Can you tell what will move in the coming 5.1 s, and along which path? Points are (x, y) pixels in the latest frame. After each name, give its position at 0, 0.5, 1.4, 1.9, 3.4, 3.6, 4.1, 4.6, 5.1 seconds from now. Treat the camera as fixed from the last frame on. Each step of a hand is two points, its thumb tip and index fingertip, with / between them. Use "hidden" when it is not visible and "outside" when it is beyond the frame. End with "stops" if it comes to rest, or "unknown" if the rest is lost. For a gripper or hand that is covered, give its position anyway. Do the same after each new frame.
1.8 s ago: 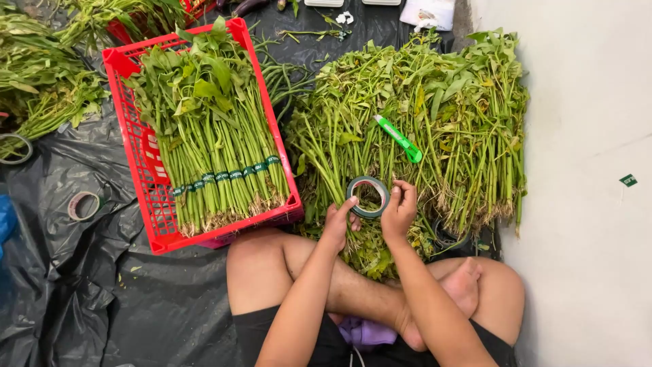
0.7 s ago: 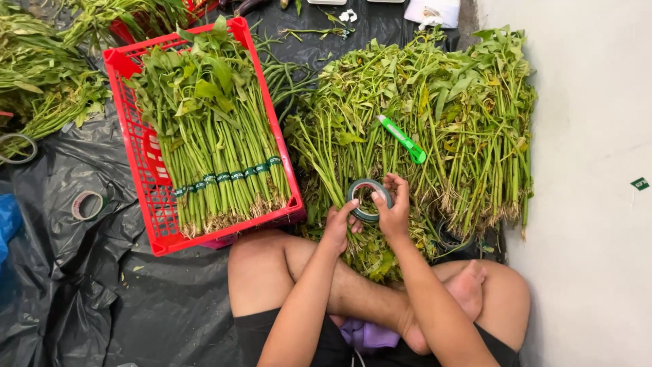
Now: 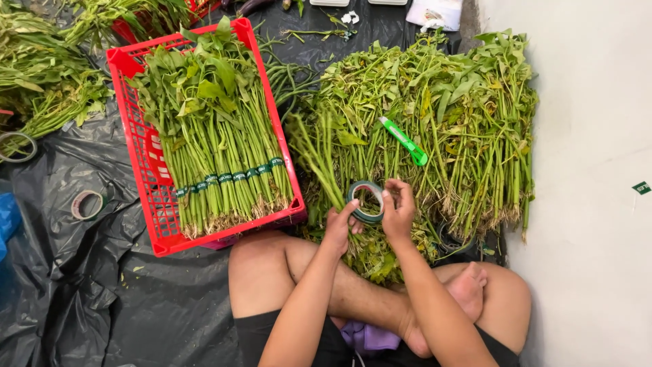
green printed tape roll: (367, 201) (361, 198) (354, 206) (356, 205) (373, 184) (373, 185) (365, 189) stops
bunch of water spinach: (324, 171) (328, 170) (314, 169) (312, 168) (341, 167) (343, 166) (334, 170) (336, 171) (344, 169)
left hand: (355, 201)/(355, 210) (358, 204)/(357, 206) (345, 195)/(345, 203) (340, 191)/(342, 210) (362, 208)/(361, 200) (363, 207)/(362, 200) (361, 206)/(362, 202) (363, 207)/(365, 202) (368, 211)/(366, 203)
right hand: (387, 189)/(389, 181) (353, 213)/(354, 214) (355, 224)/(352, 213) (352, 217)/(348, 202) (372, 206)/(378, 170) (373, 201)/(376, 172) (367, 195)/(358, 185) (369, 210)/(366, 180) (370, 205)/(362, 184)

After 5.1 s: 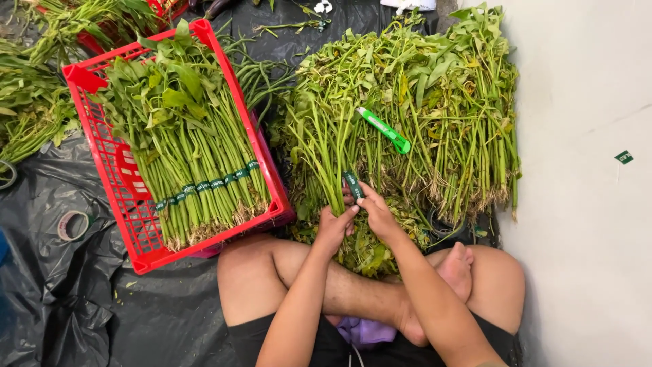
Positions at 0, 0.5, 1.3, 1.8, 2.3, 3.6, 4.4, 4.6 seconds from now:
green printed tape roll: (354, 188) (354, 187) (356, 186) (356, 186) (357, 186) (353, 194) (356, 201) (356, 199)
bunch of water spinach: (328, 168) (330, 166) (333, 166) (333, 166) (333, 166) (330, 161) (342, 162) (342, 163)
left hand: (356, 208)/(354, 200) (357, 208)/(357, 205) (360, 208)/(359, 207) (359, 208)/(358, 206) (359, 206)/(359, 204) (358, 212)/(354, 205) (358, 210)/(353, 216) (357, 209)/(351, 217)
right hand: (357, 202)/(347, 181) (358, 204)/(350, 179) (359, 203)/(353, 180) (360, 201)/(353, 179) (361, 202)/(354, 179) (358, 197)/(355, 198) stops

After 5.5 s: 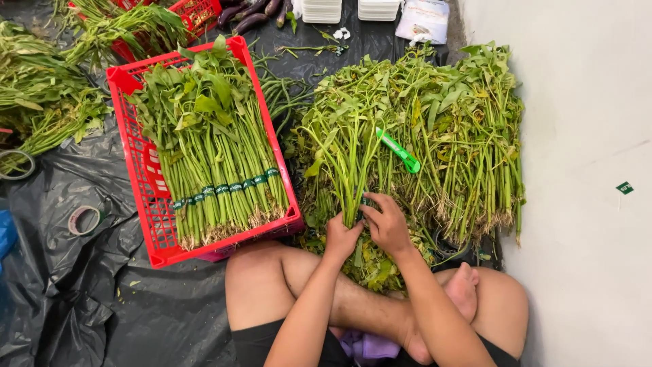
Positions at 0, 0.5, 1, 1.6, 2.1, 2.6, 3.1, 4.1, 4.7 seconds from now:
bunch of water spinach: (349, 176) (355, 176) (363, 177) (363, 176) (380, 181) (391, 188) (390, 188) (382, 184) (376, 186)
left hand: (361, 221)/(360, 222) (363, 218)/(362, 224) (368, 223)/(365, 227) (368, 223)/(368, 224) (368, 226)/(364, 231) (373, 234)/(365, 223) (370, 233)/(364, 223) stops
right hand: (365, 208)/(361, 206) (363, 216)/(361, 213) (370, 210)/(370, 202) (371, 209)/(369, 204) (374, 209)/(375, 207) (386, 218)/(383, 208) (382, 214)/(374, 201) (376, 208)/(371, 195) (372, 210)/(364, 196)

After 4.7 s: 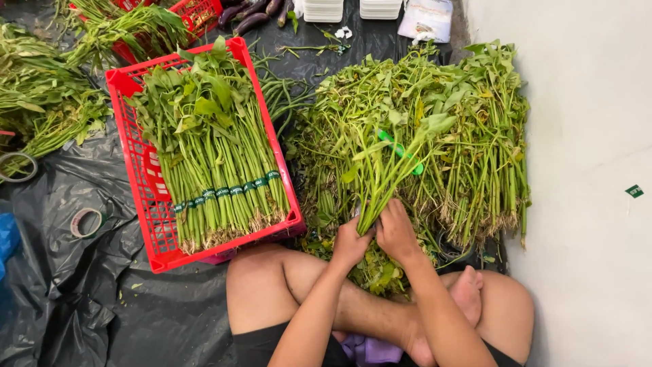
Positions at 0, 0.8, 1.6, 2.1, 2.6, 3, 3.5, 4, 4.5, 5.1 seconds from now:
green printed tape roll: (369, 218) (374, 223) (378, 221) (377, 225) (380, 217) (408, 284) (406, 277) (405, 272) (403, 266) (412, 278)
bunch of water spinach: (380, 186) (379, 186) (378, 181) (373, 177) (366, 175) (326, 190) (327, 197) (308, 181) (375, 159) (434, 221)
left hand: (374, 229)/(371, 221) (378, 229)/(373, 233) (376, 229)/(375, 228) (377, 229)/(375, 231) (382, 229)/(380, 228) (354, 215)/(351, 218) (378, 222)/(374, 229) (387, 223)/(379, 232) (386, 227)/(375, 203) (409, 273)/(391, 238)
right hand: (376, 210)/(368, 196) (382, 209)/(380, 200) (380, 208)/(379, 210) (379, 221)/(379, 219) (387, 225)/(392, 226) (423, 260)/(414, 257) (399, 265)/(404, 261) (408, 270)/(414, 267) (408, 250)/(414, 249) (415, 264)/(417, 266)

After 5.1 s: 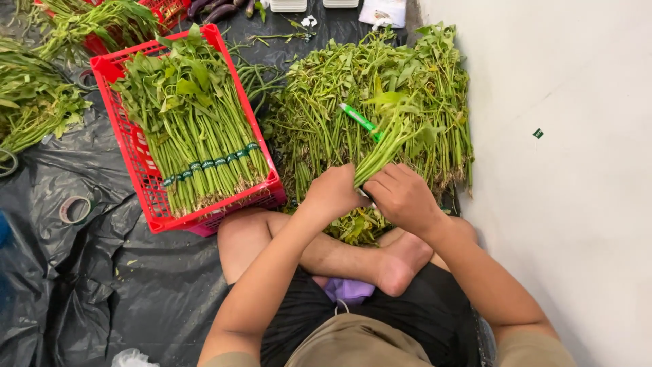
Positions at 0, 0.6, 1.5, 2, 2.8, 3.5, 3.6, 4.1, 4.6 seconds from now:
green printed tape roll: (365, 195) (368, 207) (357, 209) (362, 220) (364, 227) (361, 226) (360, 226) (358, 221) (365, 219)
bunch of water spinach: (379, 156) (385, 165) (389, 175) (389, 180) (388, 181) (387, 182) (387, 181) (387, 184) (392, 185)
left hand: (365, 200)/(352, 179) (345, 180)/(345, 174) (341, 168)/(341, 177) (342, 167)/(339, 177) (345, 173)/(343, 180) (348, 176)/(343, 183) (347, 174)/(342, 182) (341, 175)/(338, 178) (348, 173)/(362, 166)
right hand: (365, 184)/(368, 187) (370, 181)/(368, 180) (365, 179)/(363, 180) (365, 175)/(361, 171) (366, 177)/(368, 143) (367, 166)/(364, 167) (368, 169)/(361, 169) (373, 188)/(355, 174) (380, 181)/(368, 176)

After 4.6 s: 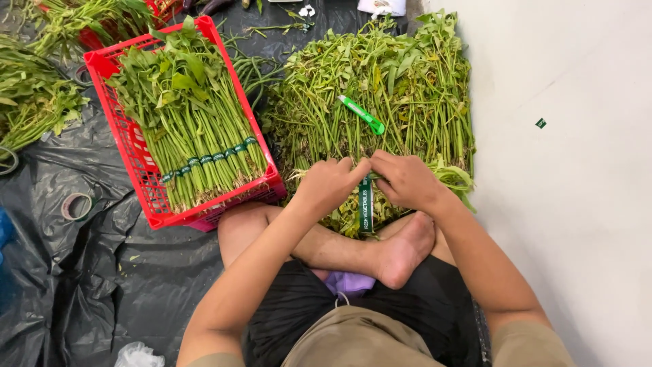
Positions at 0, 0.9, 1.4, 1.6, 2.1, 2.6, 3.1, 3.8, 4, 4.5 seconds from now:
green printed tape roll: (366, 213) (363, 201) (354, 199) (348, 195) (352, 200) (342, 206) (344, 205) (338, 166) (336, 164) (331, 157)
bunch of water spinach: (392, 178) (368, 145) (360, 149) (363, 153) (370, 167) (367, 176) (369, 176) (368, 178) stops
left hand: (348, 166)/(362, 159) (329, 165)/(334, 153) (330, 180)/(329, 156) (336, 187)/(336, 157) (335, 191)/(338, 167) (325, 183)/(331, 151) (328, 181)/(336, 152) (335, 186)/(342, 145) (345, 178)/(333, 138) (341, 177)/(330, 135)
right hand: (381, 175)/(368, 169) (364, 210)/(357, 213) (357, 212)/(351, 206) (352, 212)/(349, 192) (369, 166)/(348, 154) (360, 178)/(342, 169) (347, 162)/(336, 170) (342, 147)/(343, 135) (342, 151)/(343, 135) (335, 143)/(344, 126)

